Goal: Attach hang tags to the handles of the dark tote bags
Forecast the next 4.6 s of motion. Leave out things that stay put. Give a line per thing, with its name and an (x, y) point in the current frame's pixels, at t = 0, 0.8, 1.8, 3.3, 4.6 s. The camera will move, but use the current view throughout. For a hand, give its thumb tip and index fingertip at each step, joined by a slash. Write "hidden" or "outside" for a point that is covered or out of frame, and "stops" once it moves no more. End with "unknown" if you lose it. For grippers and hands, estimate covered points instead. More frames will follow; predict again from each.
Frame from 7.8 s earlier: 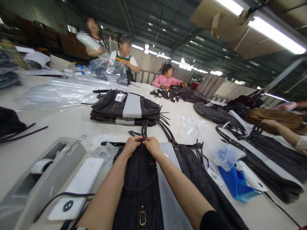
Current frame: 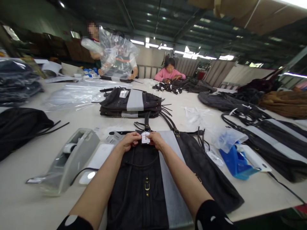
left hand: (142, 137)/(139, 138) (140, 140)/(139, 140) (142, 145)/(145, 139) (140, 137)/(139, 138) (128, 181)/(132, 175)
right hand: (147, 137)/(147, 135) (144, 140)/(146, 138) (144, 136)/(145, 135) (146, 135)/(144, 137) (142, 157)/(140, 148)

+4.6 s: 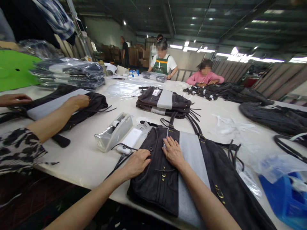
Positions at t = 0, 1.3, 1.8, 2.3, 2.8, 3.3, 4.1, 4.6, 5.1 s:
white barcode label tag: hidden hidden hidden hidden (148, 110) (170, 160) (190, 167) (184, 158) (182, 153)
left hand: (150, 160)/(153, 158) (147, 127)/(144, 122) (142, 123)/(142, 119) (141, 112)/(142, 111) (147, 103)/(147, 102) (171, 147)/(168, 146) (171, 128)/(169, 127) (168, 128)/(172, 126) (167, 128)/(168, 129)

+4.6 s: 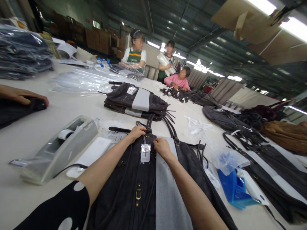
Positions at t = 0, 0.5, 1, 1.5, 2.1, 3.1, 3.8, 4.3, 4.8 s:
white barcode label tag: (162, 167) (159, 162) (159, 153) hidden hidden (145, 149) (140, 153) stops
left hand: (144, 134)/(148, 131) (143, 134)/(144, 135) (142, 132)/(141, 132) (143, 130)/(143, 130) (148, 142)/(147, 143) (146, 139)/(147, 139) (147, 142)/(147, 143) stops
right hand: (155, 141)/(153, 144) (149, 137)/(147, 140) (151, 146)/(151, 141) (156, 139)/(152, 137) (150, 151)/(148, 150) (150, 145)/(150, 144) (150, 144)/(149, 144) (151, 142)/(151, 140) (150, 142)/(149, 140)

